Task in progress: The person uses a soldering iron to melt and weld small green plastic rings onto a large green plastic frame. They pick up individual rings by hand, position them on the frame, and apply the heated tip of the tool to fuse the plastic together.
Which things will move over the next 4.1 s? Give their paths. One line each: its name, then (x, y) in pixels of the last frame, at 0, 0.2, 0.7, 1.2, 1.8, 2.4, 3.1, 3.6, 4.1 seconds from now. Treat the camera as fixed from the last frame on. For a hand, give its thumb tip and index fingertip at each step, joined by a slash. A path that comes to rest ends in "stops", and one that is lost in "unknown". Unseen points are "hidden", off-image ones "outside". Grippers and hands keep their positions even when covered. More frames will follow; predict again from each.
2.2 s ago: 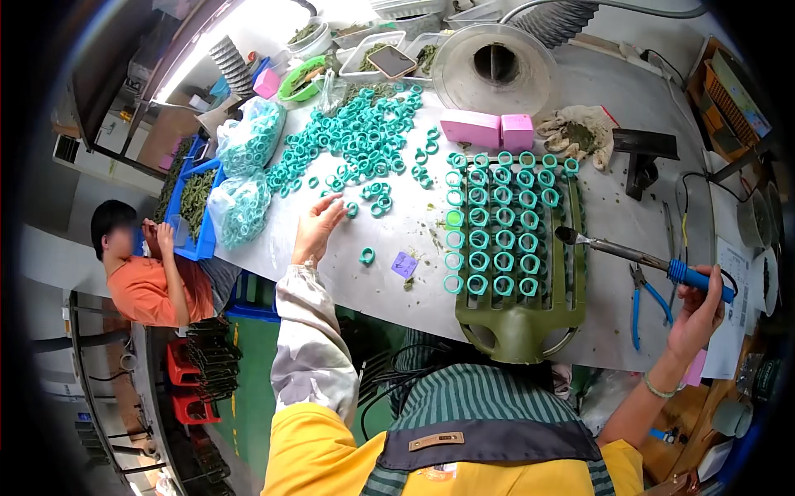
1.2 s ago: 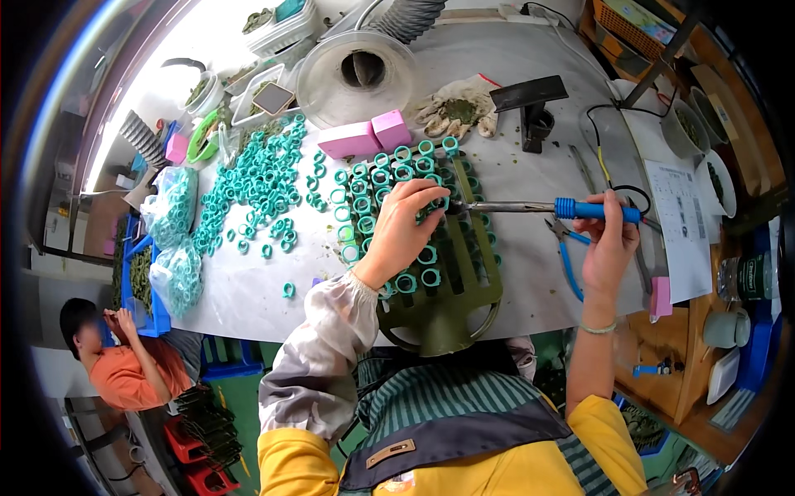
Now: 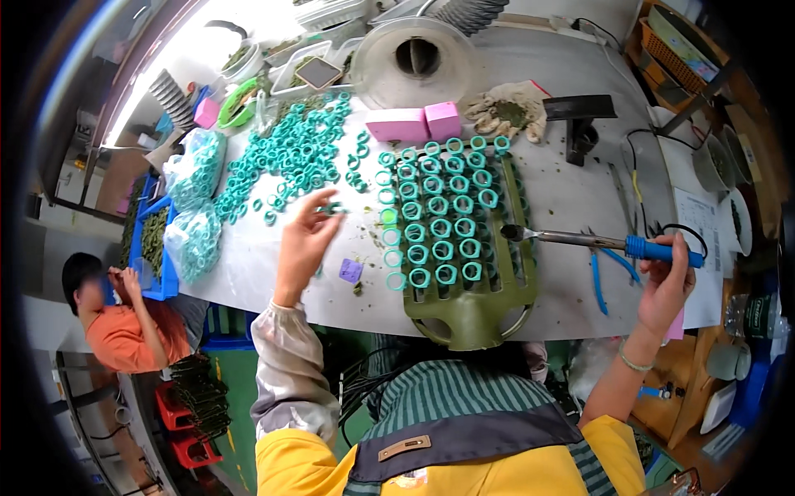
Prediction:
blue-handled soldering iron: (609, 243) (606, 242) (596, 241) (614, 258) (616, 261) (609, 261) (621, 268) stops
small teal plastic ring: (333, 208) (463, 225) (493, 223) stops
small teal plastic ring: (318, 269) (318, 269) (318, 269) (313, 265) (456, 247) (502, 246) stops
small teal plastic ring: hidden hidden hidden hidden hidden hidden (318, 219) (317, 228) (353, 231)
left hand: (342, 218)/(339, 203) (464, 237)/(476, 217) (488, 233)/(501, 214) (318, 267)/(308, 256) (456, 258)/(471, 239) (495, 255)/(508, 237) (307, 213)/(313, 203) (314, 225)/(316, 218) (357, 239)/(356, 216)
right hand: (681, 238)/(662, 243) (676, 238)/(660, 241) (666, 234)/(650, 237) (688, 249)/(670, 256) (687, 254)/(670, 259) (677, 252)/(663, 256) (695, 259)/(676, 267) stops

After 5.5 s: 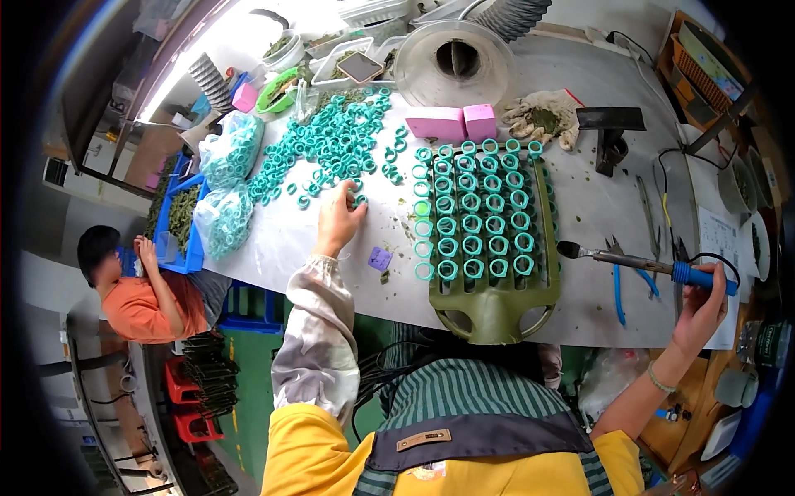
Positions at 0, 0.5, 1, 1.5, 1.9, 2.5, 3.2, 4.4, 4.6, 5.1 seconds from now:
blue-handled soldering iron: (655, 267) (648, 227) (616, 193) (644, 225) (650, 227) (651, 228) (646, 229) (640, 240) stops
small teal plastic ring: (359, 201) (449, 168) (536, 166) stops
small teal plastic ring: hidden hidden hidden hidden hidden (325, 187) (424, 163) (536, 181) stops
small teal plastic ring: hidden hidden hidden hidden hidden hidden hidden hidden (337, 183) (421, 169)
left hand: (364, 204)/(356, 196) (453, 180)/(460, 163) (531, 172)/(542, 158) (335, 163)/(333, 146) (315, 192)/(316, 194) (332, 188)/(330, 187) (428, 176)/(430, 163) (343, 183)/(337, 176) (343, 189)/(335, 190) (425, 177)/(428, 165)
right hand: (721, 268)/(704, 273) (712, 237)/(694, 240) (676, 204)/(659, 205) (708, 234)/(693, 235) (717, 238)/(702, 237) (719, 241)/(705, 241) (709, 238)/(691, 240) (706, 245)/(690, 248) stops

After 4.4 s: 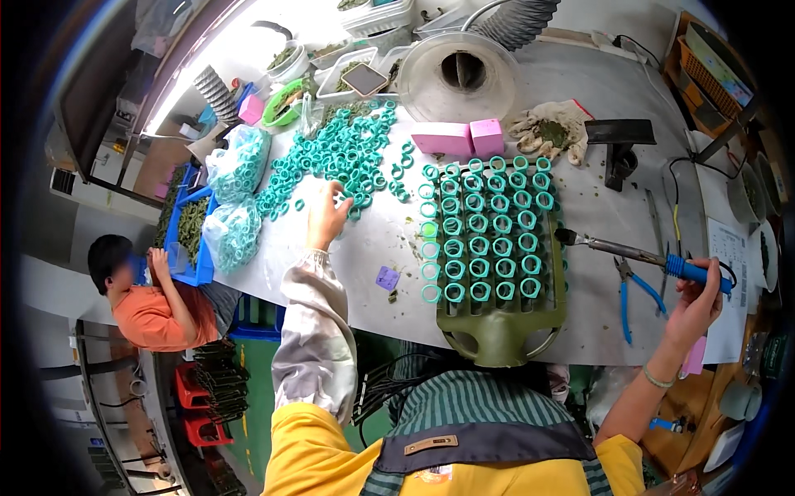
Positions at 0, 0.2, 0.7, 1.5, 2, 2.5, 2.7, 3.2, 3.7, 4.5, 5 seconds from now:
blue-handled soldering iron: (648, 258) (650, 258) (652, 260) (641, 254) (654, 265) (657, 274) (657, 276) (649, 273) (654, 281) (660, 285) (664, 293)
small teal plastic ring: hidden (345, 198) (429, 188) (540, 219) (553, 222) stops
small teal plastic ring: hidden hidden hidden hidden hidden (456, 204) (466, 199) (548, 242) stops
small teal plastic ring: hidden hidden hidden hidden hidden hidden hidden hidden hidden (340, 211) (370, 208)
left hand: (351, 199)/(346, 191) (352, 204)/(344, 205) (432, 197)/(436, 184) (539, 230)/(548, 212) (549, 230)/(562, 213) (475, 214)/(470, 206) (472, 209)/(473, 205) (545, 251)/(558, 234) (552, 254)/(566, 238) (339, 216)/(343, 206) (377, 214)/(377, 199)
right hand: (714, 264)/(698, 267) (716, 264)/(700, 266) (717, 269)/(698, 271) (703, 262)/(687, 264) (715, 272)/(699, 273) (721, 279)/(703, 282) (721, 281)/(702, 284) (711, 279)/(694, 281) (717, 285)/(700, 288) (726, 290)/(708, 292) (729, 299)/(709, 301)

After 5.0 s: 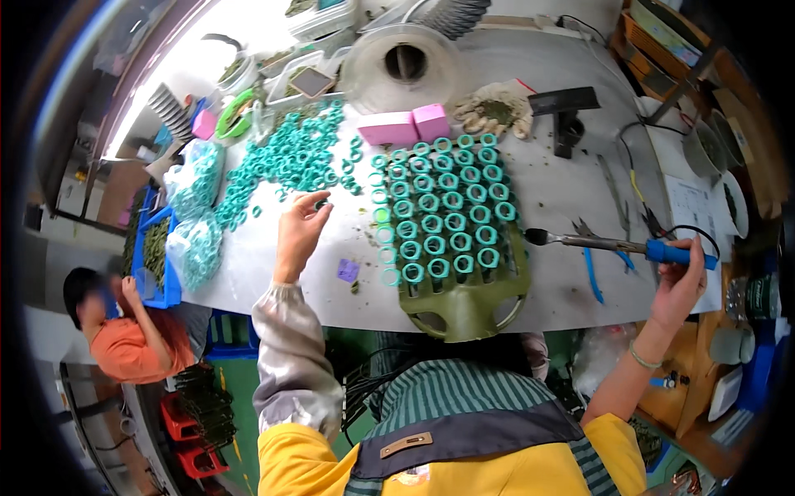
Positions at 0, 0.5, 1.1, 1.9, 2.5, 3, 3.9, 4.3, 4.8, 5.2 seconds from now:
blue-handled soldering iron: (629, 247) (611, 245) (630, 253) (631, 257) (612, 257) (643, 146) (592, 100) stops
olive plastic frame with teal rings: (453, 238) (453, 238) (453, 238) (453, 238) (453, 238) (453, 238) (426, 241) (426, 237) (608, 377) outside
small teal plastic ring: (479, 215) (479, 215) (479, 215) (479, 215) (479, 215) (479, 215) (462, 232) hidden hidden hidden
small teal plastic ring: (486, 236) (486, 236) (486, 236) (486, 236) (486, 236) (486, 236) (461, 259) hidden hidden hidden
small teal plastic ring: (488, 258) (488, 258) (488, 258) (488, 258) (488, 258) (488, 258) (456, 286) hidden hidden hidden
small teal plastic ring: (498, 191) (498, 191) (498, 191) (498, 191) (498, 191) (498, 191) (491, 209) hidden hidden hidden
small teal plastic ring: (504, 211) (504, 211) (504, 211) (504, 211) (504, 211) (504, 211) (492, 235) hidden hidden hidden
small teal plastic ring: (322, 205) (513, 235) (509, 232) (509, 232) (509, 232) (509, 232) (488, 261) hidden hidden hidden
small teal plastic ring: hidden hidden hidden (389, 226) (514, 254) (512, 252) (488, 288) hidden hidden hidden
left hand: (330, 210)/(328, 196) (510, 245)/(524, 226) (370, 175)/(374, 164) (384, 232)/(388, 211) (512, 266)/(524, 248) (409, 296)/(409, 295) (382, 335)/(386, 314) (325, 321)/(335, 292) (489, 305)/(524, 282) (589, 371)/(603, 371)
right hand: (698, 242)/(678, 248) (677, 237)/(660, 243) (699, 245)/(681, 251) (703, 248)/(685, 256) (679, 244)/(661, 250) (699, 164)/(682, 161) (654, 107)/(643, 120) (578, 125)/(563, 126) (673, 481)/(676, 479) outside

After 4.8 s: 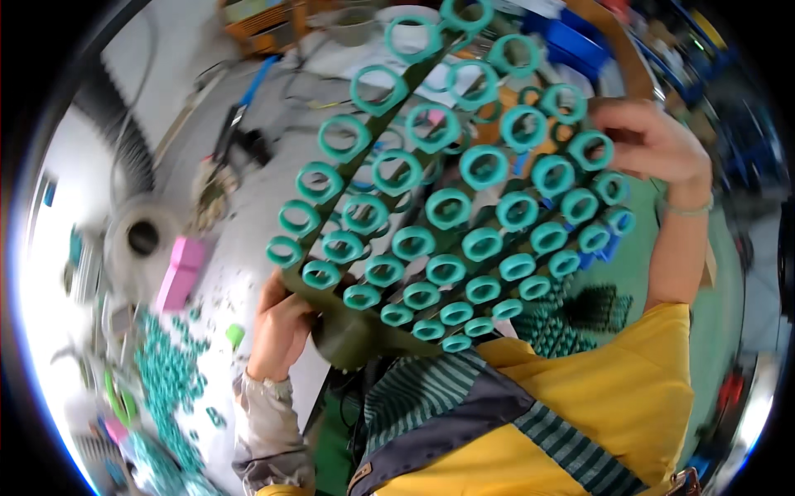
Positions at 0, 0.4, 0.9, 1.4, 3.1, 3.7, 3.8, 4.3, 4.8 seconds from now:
olive plastic frame with teal rings: (447, 211) (629, 252) (612, 281) (571, 291) hidden hidden hidden hidden hidden
bare olive slotted plastic frame: hidden hidden hidden hidden (389, 473) (363, 483) (372, 480) outside (173, 304)
left hand: (310, 300)/(308, 259) (446, 227)/(457, 212) (413, 240)/(421, 231) (400, 248)/(405, 238) (394, 449)/(387, 453) outside outside outside (112, 368)/(122, 367)
right hand: (597, 155)/(599, 152) (687, 302)/(701, 301) (626, 295)/(630, 300) (575, 305)/(576, 305) (332, 374)/(319, 372) (327, 372)/(317, 370) (326, 380)/(317, 374) (269, 424)/(250, 429) (221, 272)/(211, 256)

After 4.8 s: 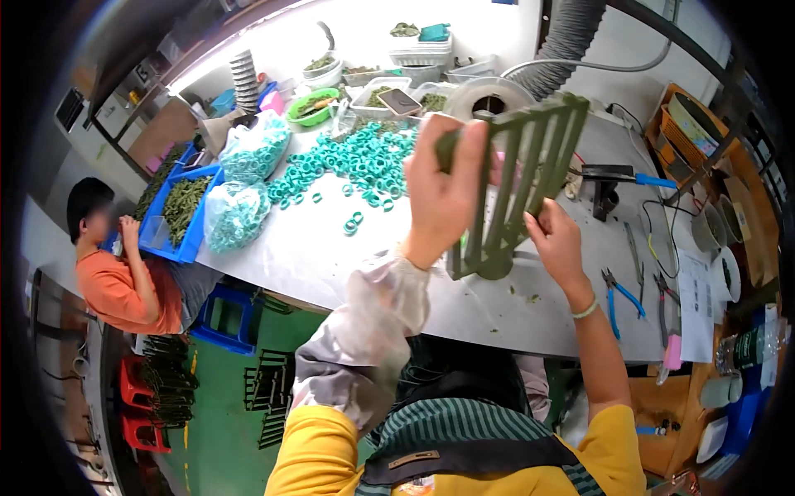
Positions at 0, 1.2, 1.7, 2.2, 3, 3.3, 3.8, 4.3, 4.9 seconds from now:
bare olive slotted plastic frame: (512, 186) (499, 179) (495, 181) (490, 181) (488, 176) (492, 177) (498, 182) (466, 184) (495, 271)
left hand: (473, 131)/(469, 141) (477, 237)/(480, 250) (481, 241)/(478, 237) (476, 243)/(473, 242) (472, 243)/(465, 244) (474, 242)/(468, 243) (475, 242)/(470, 242) (430, 229)/(455, 243) (448, 275)/(465, 294)
right hand: (526, 218)/(535, 204) (512, 234)/(520, 224) (500, 263)/(508, 236) (497, 273)/(495, 255) (547, 209)/(552, 200) (549, 198)/(551, 213) (532, 216)/(547, 205) (569, 238)/(572, 231) (618, 208)/(604, 219)

